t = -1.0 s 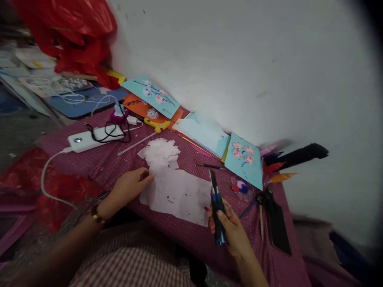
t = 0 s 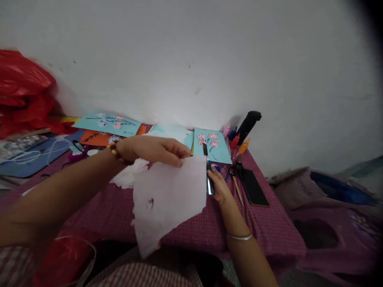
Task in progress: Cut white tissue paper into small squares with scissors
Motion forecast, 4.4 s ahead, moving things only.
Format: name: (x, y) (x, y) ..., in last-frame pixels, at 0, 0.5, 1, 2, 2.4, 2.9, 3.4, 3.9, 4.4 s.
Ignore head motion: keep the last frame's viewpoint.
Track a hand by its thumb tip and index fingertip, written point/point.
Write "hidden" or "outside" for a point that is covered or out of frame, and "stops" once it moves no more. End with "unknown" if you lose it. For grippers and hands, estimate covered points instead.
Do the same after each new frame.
blue and black utility knife: (209, 171) (207, 170) (201, 173) (190, 164) (166, 157) (194, 139) (186, 154) (215, 193) (223, 210)
stained white tissue sheet: (168, 198) (191, 194) (188, 185) (157, 197) (153, 200) (171, 185) (173, 194) stops
left hand: (181, 170)/(181, 173) (176, 162)/(177, 165) (192, 204)/(197, 193) (135, 208)/(139, 211) (128, 214)/(130, 217) (155, 210)/(155, 209) (153, 208)/(152, 208) (145, 210)/(151, 209) (149, 208)/(151, 211)
right hand: (206, 171)/(206, 169) (206, 170)/(206, 169) (199, 172)/(199, 171) (182, 169)/(187, 169) (161, 161)/(163, 161) (196, 150)/(196, 147) (184, 158)/(187, 157) (212, 196)/(213, 188) (180, 240)/(177, 216)

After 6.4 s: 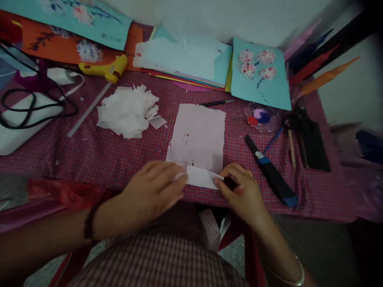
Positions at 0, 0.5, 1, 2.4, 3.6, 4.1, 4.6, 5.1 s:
blue and black utility knife: (272, 175) (272, 175) (272, 175) (272, 175) (272, 175) (271, 173) (279, 203) (255, 213)
left hand: (178, 190)/(187, 179) (170, 174)/(176, 170) (170, 170)/(166, 173) (163, 176)/(171, 172) (174, 216)/(181, 192) (204, 184)/(207, 184) (205, 180)/(203, 182) (210, 191)/(225, 181)
right hand: (216, 178)/(219, 183) (216, 178)/(218, 181) (217, 179)/(219, 183) (216, 182)/(221, 191) (194, 208)/(191, 184) (270, 183)/(274, 168) (287, 209)/(275, 190) (261, 219)/(248, 204)

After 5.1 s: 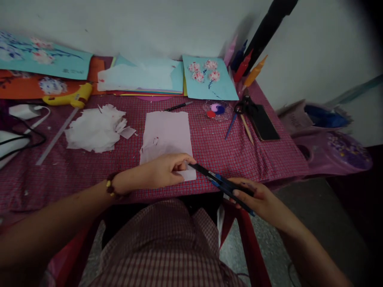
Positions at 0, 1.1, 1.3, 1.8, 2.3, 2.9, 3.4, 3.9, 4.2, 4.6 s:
blue and black utility knife: (226, 187) (224, 191) (224, 190) (224, 190) (225, 191) (217, 192) (219, 195) (215, 191) (212, 190) (215, 195)
left hand: (183, 178)/(196, 167) (179, 193)/(193, 169) (178, 195)/(193, 171) (180, 194)/(193, 170) (180, 195)/(194, 169) (179, 195)/(194, 171) (186, 165)/(194, 147) (189, 173)/(201, 155) stops
right hand: (231, 191)/(222, 183) (227, 201)/(225, 187) (227, 199)/(224, 184) (227, 198)/(224, 183) (230, 199)/(227, 184) (221, 199)/(217, 184) (222, 202)/(220, 188) (218, 196)/(216, 183) (215, 195)/(213, 183) (222, 203)/(220, 190)

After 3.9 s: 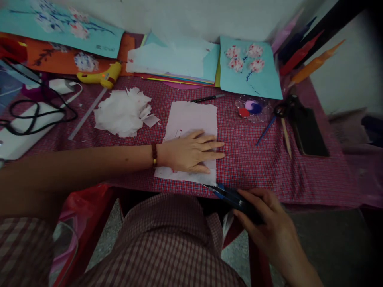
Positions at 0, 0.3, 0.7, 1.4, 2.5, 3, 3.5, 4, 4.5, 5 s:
blue and black utility knife: (236, 201) (234, 199) (236, 206) (227, 198) (227, 200) (217, 195) (216, 200) (217, 200) (215, 196) (218, 195)
left hand: (209, 175)/(225, 158) (210, 176)/(225, 158) (208, 176)/(224, 157) (211, 176)/(224, 157) (190, 169)/(206, 153) (190, 174)/(208, 154) (189, 174)/(207, 154) (198, 176)/(210, 154) stops
right hand: (238, 207)/(238, 192) (234, 205)/(235, 191) (241, 215)/(240, 200) (228, 204)/(228, 190) (228, 206)/(228, 192) (218, 201)/(218, 187) (220, 209)/(220, 195) (219, 207)/(219, 192) (216, 201)/(217, 188) (218, 197)/(217, 184)

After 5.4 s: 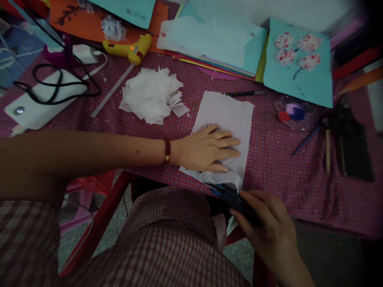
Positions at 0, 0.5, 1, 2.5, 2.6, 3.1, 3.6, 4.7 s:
blue and black utility knife: (236, 202) (236, 207) (236, 203) (226, 203) (224, 201) (224, 209) (286, 190) (338, 196)
left hand: (228, 173)/(239, 156) (229, 172)/(240, 155) (215, 178)/(235, 165) (215, 175)/(235, 167) (215, 174)/(235, 166) (215, 176)/(235, 167) (214, 153)/(215, 157) unknown
right hand: (236, 207)/(238, 194) (240, 216)/(243, 203) (237, 209)/(240, 197) (230, 211)/(233, 199) (226, 208)/(230, 196) (230, 220)/(231, 207) (288, 200)/(297, 191) (335, 209)/(340, 200)

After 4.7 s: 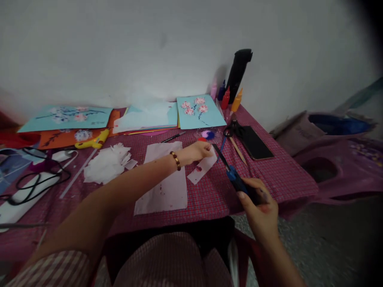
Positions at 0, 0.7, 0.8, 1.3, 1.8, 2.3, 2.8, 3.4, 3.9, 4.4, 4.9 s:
blue and black utility knife: (237, 180) (216, 192) (212, 193) (201, 192) (210, 189) (214, 192) (211, 200) (210, 201) (222, 204) (220, 190) (212, 186)
stained white tissue sheet: (163, 179) (163, 179) (163, 177) (162, 170) (163, 168) (163, 167) (163, 166) (161, 168) (161, 168) (164, 166) (164, 165)
right hand: (239, 190)/(240, 182) (220, 199)/(220, 188) (215, 200)/(215, 188) (209, 197)/(204, 186) (214, 193)/(210, 182) (218, 198)/(217, 186) (216, 205)/(213, 192) (215, 207)/(213, 193) (229, 214)/(225, 199) (225, 197)/(225, 187) (217, 193)/(217, 182)

